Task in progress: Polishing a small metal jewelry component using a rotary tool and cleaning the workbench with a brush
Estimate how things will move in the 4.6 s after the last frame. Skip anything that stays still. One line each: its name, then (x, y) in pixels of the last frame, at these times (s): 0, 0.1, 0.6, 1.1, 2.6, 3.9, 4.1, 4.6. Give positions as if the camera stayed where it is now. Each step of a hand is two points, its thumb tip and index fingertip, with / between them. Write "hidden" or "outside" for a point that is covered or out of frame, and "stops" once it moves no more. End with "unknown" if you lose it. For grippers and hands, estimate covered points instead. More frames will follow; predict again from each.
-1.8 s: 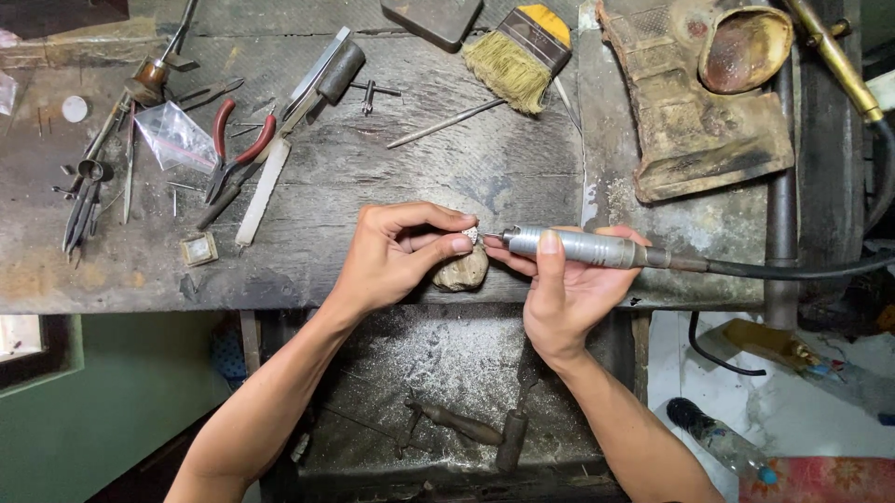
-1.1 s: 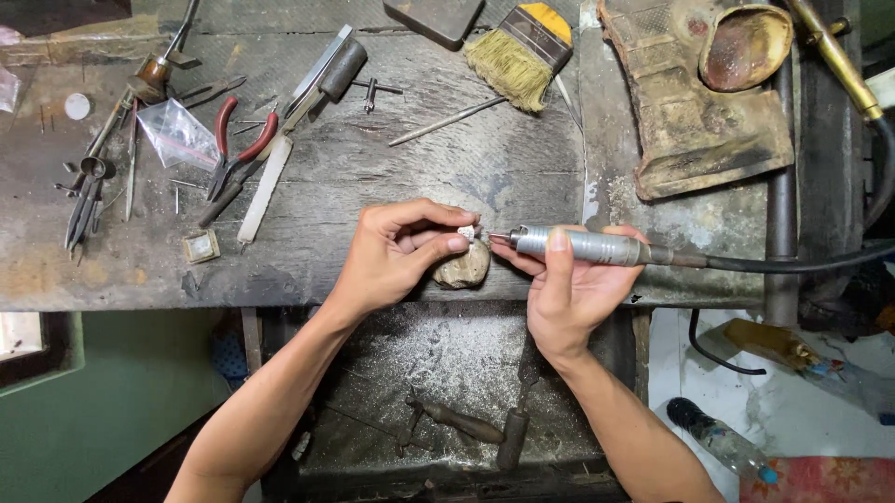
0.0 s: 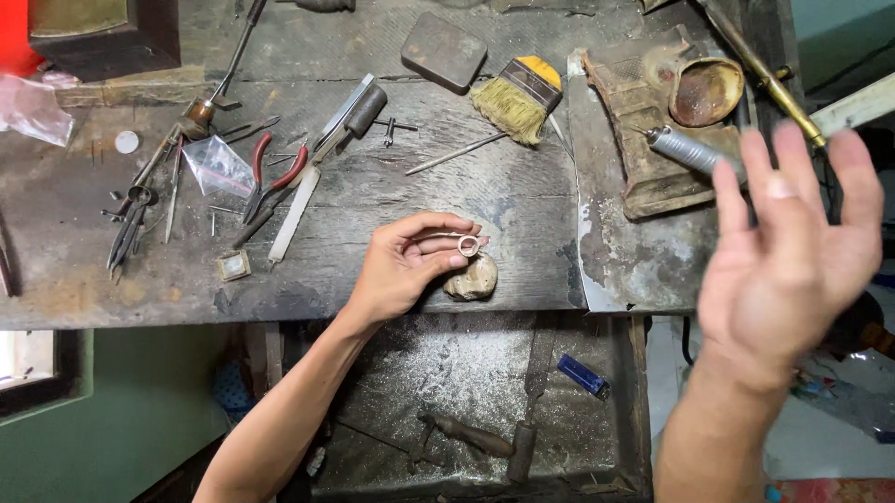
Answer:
small silver ring: (468, 246) (466, 247) (460, 247) (459, 253) (430, 370) (411, 387) (413, 405) (403, 378)
yellow-handled paintbrush: (519, 96) (519, 96) (509, 87) (524, 77) (496, 368) (477, 203) (500, 227) (543, 281)
left hand: (467, 262)/(465, 228) (465, 262)/(464, 227) (463, 265)/(457, 224) (465, 273)/(454, 229) (423, 370)/(432, 356) (419, 403)/(420, 399) (416, 423)/(386, 406) (407, 391)/(404, 362)
right hand: (760, 172)/(815, 145) (615, 140)/(654, 105) (470, 120)/(512, 63) (502, 113)/(537, 41) (497, 382)/(530, 367) (528, 215)/(474, 202) (537, 227)/(494, 237) (599, 291)/(518, 285)

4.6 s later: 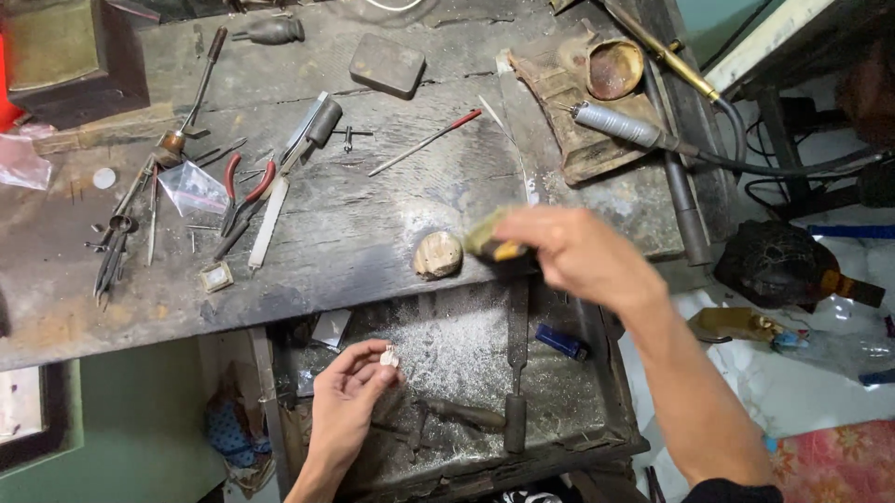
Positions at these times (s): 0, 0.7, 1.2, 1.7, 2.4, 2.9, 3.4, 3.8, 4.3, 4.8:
small silver ring: (389, 359) hidden hidden (368, 370) (353, 373) (350, 365) (353, 368) (345, 362) (347, 357) (363, 351)
yellow-handled paintbrush: (496, 239) (465, 316) (404, 344) (488, 266) (410, 289) (354, 306) (300, 237) (331, 260) (362, 288) (385, 385)
left hand: (394, 370)/(388, 345) (370, 349)/(375, 350) (382, 356)/(400, 324) (376, 384)/(354, 387) (358, 385)/(349, 367) (355, 375)/(347, 357) (357, 378)/(351, 361) (353, 372)/(346, 356) (349, 365)/(344, 342) (358, 354)/(387, 356)
right hand: (547, 240)/(474, 244) (503, 338)/(487, 309) (418, 358)/(422, 337) (545, 276)/(489, 255) (402, 232)/(355, 192) (415, 309)/(390, 309) (356, 228)/(305, 244) (392, 262)/(373, 264) (417, 293)/(398, 289) (417, 395)/(402, 382)

